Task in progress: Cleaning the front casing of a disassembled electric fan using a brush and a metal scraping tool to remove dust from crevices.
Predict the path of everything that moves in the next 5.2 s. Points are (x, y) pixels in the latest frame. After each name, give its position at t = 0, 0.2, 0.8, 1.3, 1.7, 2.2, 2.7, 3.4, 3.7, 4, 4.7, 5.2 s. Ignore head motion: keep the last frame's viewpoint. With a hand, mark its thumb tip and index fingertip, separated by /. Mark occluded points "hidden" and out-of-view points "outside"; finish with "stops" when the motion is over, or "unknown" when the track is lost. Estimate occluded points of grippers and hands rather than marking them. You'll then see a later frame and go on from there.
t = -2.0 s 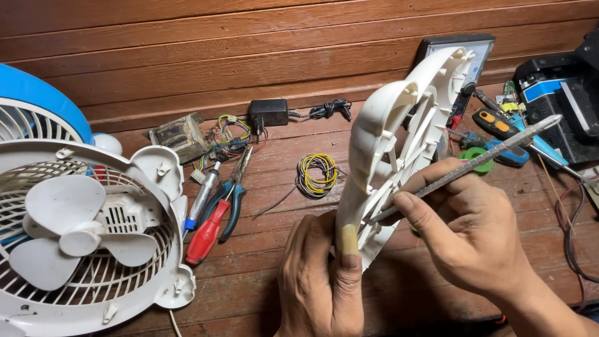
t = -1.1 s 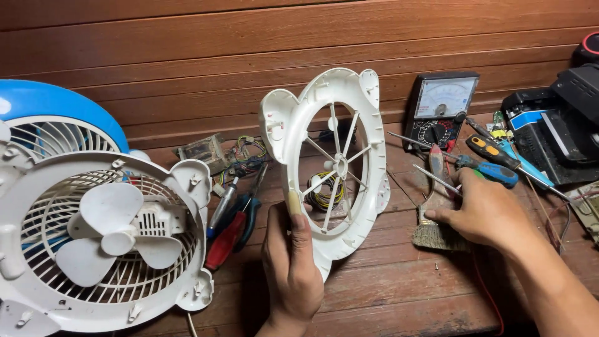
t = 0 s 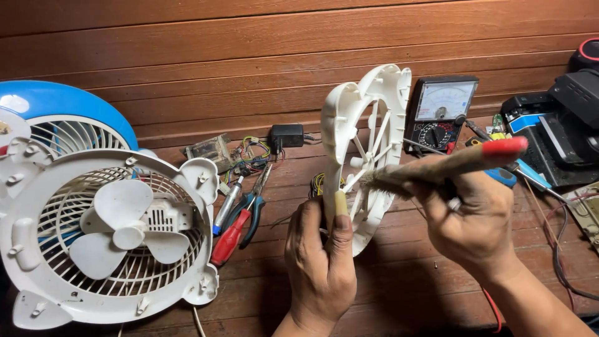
white plastic fan front casing: (365, 161) (367, 160) (369, 161) (369, 159) (370, 158) (359, 160) (355, 162) (356, 171) (344, 169) (345, 169) (365, 179) (377, 203)
long metal scraping tool: (453, 203) (421, 239) (441, 224) (429, 239) (436, 222) (532, 213) (483, 227) (482, 207) (564, 177) (468, 181) (549, 125) (474, 183)
wooden paintbrush with red-tipped handle: (426, 170) (404, 201) (424, 180) (417, 195) (436, 181) (489, 164) (477, 177) (472, 160) (520, 159) (466, 192) hidden hidden
left hand: (339, 218)/(337, 215) (341, 217)/(338, 215) (345, 221)/(342, 211) (340, 220)/(336, 214) (341, 219)/(338, 211) (325, 214)/(324, 202) (318, 215)/(318, 211) (301, 205)/(313, 199) (273, 200)/(280, 188) (269, 198)/(275, 185) (283, 194)/(319, 206) (303, 202)/(332, 216)
right hand: (405, 186)/(401, 179) (398, 215)/(380, 215) (403, 192)/(406, 183) (396, 209)/(392, 200) (409, 185)/(408, 177) (485, 166)/(491, 159) (451, 187)/(456, 173) (455, 162)/(464, 151) (532, 150)/(543, 142) (463, 191)/(462, 180) (527, 143)/(503, 146) (423, 199)/(430, 194)

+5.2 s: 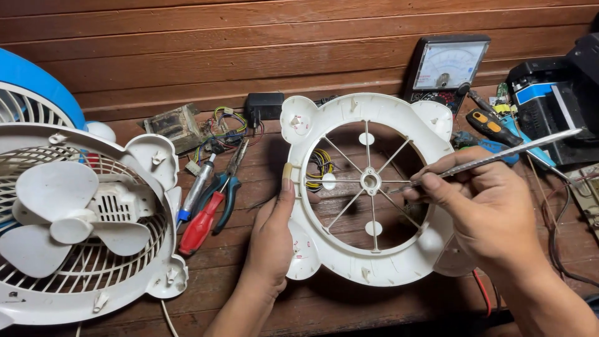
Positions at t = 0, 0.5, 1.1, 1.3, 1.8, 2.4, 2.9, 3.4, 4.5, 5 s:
white plastic fan front casing: (371, 183) (362, 182) (362, 181) (363, 180) (365, 179) (366, 181) (366, 181) (362, 179) (362, 189) (356, 172)
long metal scraping tool: (485, 161) (426, 155) (418, 156) (426, 150) (411, 156) (397, 176) (408, 169) (462, 144) hidden (511, 103)
left hand: (286, 182)/(320, 197) (287, 184)/(317, 206) (289, 184)/(318, 206) (291, 184)/(318, 204) (292, 185)/(319, 202) (293, 185)/(320, 200) (293, 184)/(321, 200) (281, 183)/(312, 203) (283, 185)/(316, 203) (270, 172)/(303, 190)
right hand: (424, 178)/(432, 174) (388, 173)/(394, 167) (376, 177)/(382, 174) (383, 168)/(391, 167) (372, 179)/(378, 176) (360, 198)/(365, 195) (365, 195)/(369, 189) (411, 158)/(414, 160) unknown

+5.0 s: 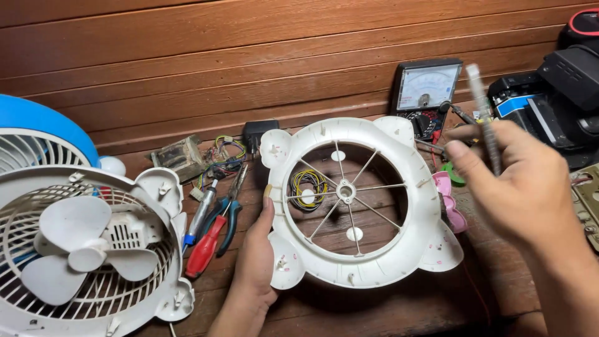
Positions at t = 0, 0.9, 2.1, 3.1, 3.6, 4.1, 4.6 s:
white plastic fan front casing: (348, 195) (350, 157) (352, 180) (338, 185) (336, 190) stops
long metal scraping tool: (486, 126) (429, 163) (443, 180) (403, 177) (394, 173) stops
left hand: (266, 199)/(299, 215) (323, 231)/(318, 205) (307, 237)/(321, 227) (280, 219)/(297, 209) stops
right hand: (451, 152)/(453, 139) (404, 172)/(409, 166) (399, 192)/(409, 183) (365, 185)/(370, 180) (358, 186)/(361, 180) stops

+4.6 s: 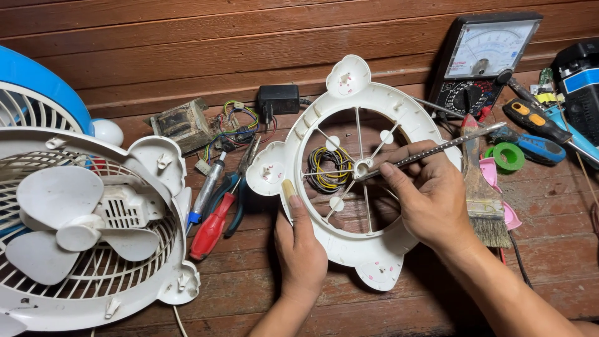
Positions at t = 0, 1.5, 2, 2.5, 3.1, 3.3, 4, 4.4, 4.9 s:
long metal scraping tool: (431, 152) (416, 161) (423, 155) (398, 173) (411, 164) (426, 155) (396, 177) (394, 178) (437, 169)
left hand: (290, 198)/(315, 192) (292, 198)/(318, 192) (293, 196)/(319, 192) (292, 196)/(319, 193) (293, 197)/(319, 193) (293, 195)/(319, 192) (295, 196)/(319, 191) (295, 196)/(319, 191) (305, 202)/(323, 193)
right hand: (382, 167)/(386, 159) (374, 176)/(378, 168) (376, 176)/(381, 165) (360, 192)/(367, 185) (366, 186)/(372, 178) (379, 173)/(384, 162) (359, 197)/(364, 190) (357, 200)/(361, 193) (384, 194)/(389, 185)

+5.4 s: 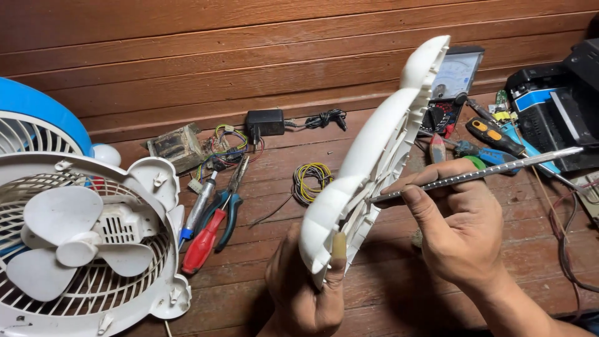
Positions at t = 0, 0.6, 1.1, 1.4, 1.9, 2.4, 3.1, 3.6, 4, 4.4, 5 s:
long metal scraping tool: (475, 174) (467, 170) (456, 155) (452, 155) (435, 157) (465, 160) (451, 163) (454, 178) (451, 145) (441, 144) (440, 150)
left hand: (336, 252)/(321, 233) (334, 254)/(323, 240) (329, 253)/(330, 240) (325, 250)/(329, 235) (331, 252)/(329, 241) (326, 254)/(329, 235) (331, 254)/(324, 239) (329, 252)/(330, 240) (333, 256)/(331, 248) (331, 256)/(333, 248) (331, 253)/(333, 243)
right hand: (410, 185)/(412, 185) (399, 188)/(395, 186) (392, 186)/(399, 183) (393, 183)/(400, 182) (386, 186)/(394, 184) (394, 187)/(403, 184) (387, 198)/(394, 188) (386, 200)/(389, 193) (391, 183)/(398, 176) stops

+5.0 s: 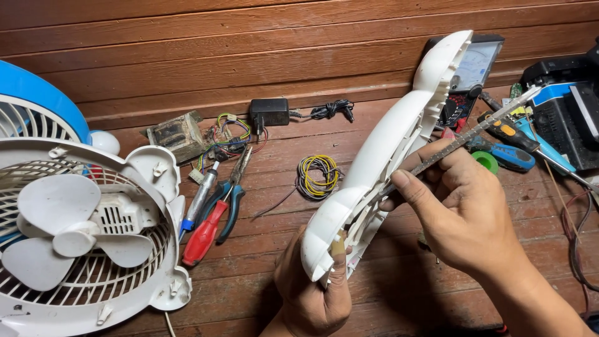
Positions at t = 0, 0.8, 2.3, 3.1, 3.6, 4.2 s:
white plastic fan front casing: (388, 159) (382, 157) (387, 157) (382, 156) (385, 158) (364, 162)
long metal scraping tool: (456, 143) (442, 156) (456, 158) (442, 163) (484, 170) (480, 226)
left hand: (337, 249)/(338, 238) (333, 247)/(335, 229) (336, 247)/(336, 234) (335, 248)/(333, 227) (336, 254)/(335, 230) (333, 249)/(315, 207)
right hand: (397, 177)/(405, 173) (388, 188)/(393, 185) (395, 184)/(402, 183) (388, 192)/(394, 188) (411, 181)/(414, 180) (405, 209)/(409, 205)

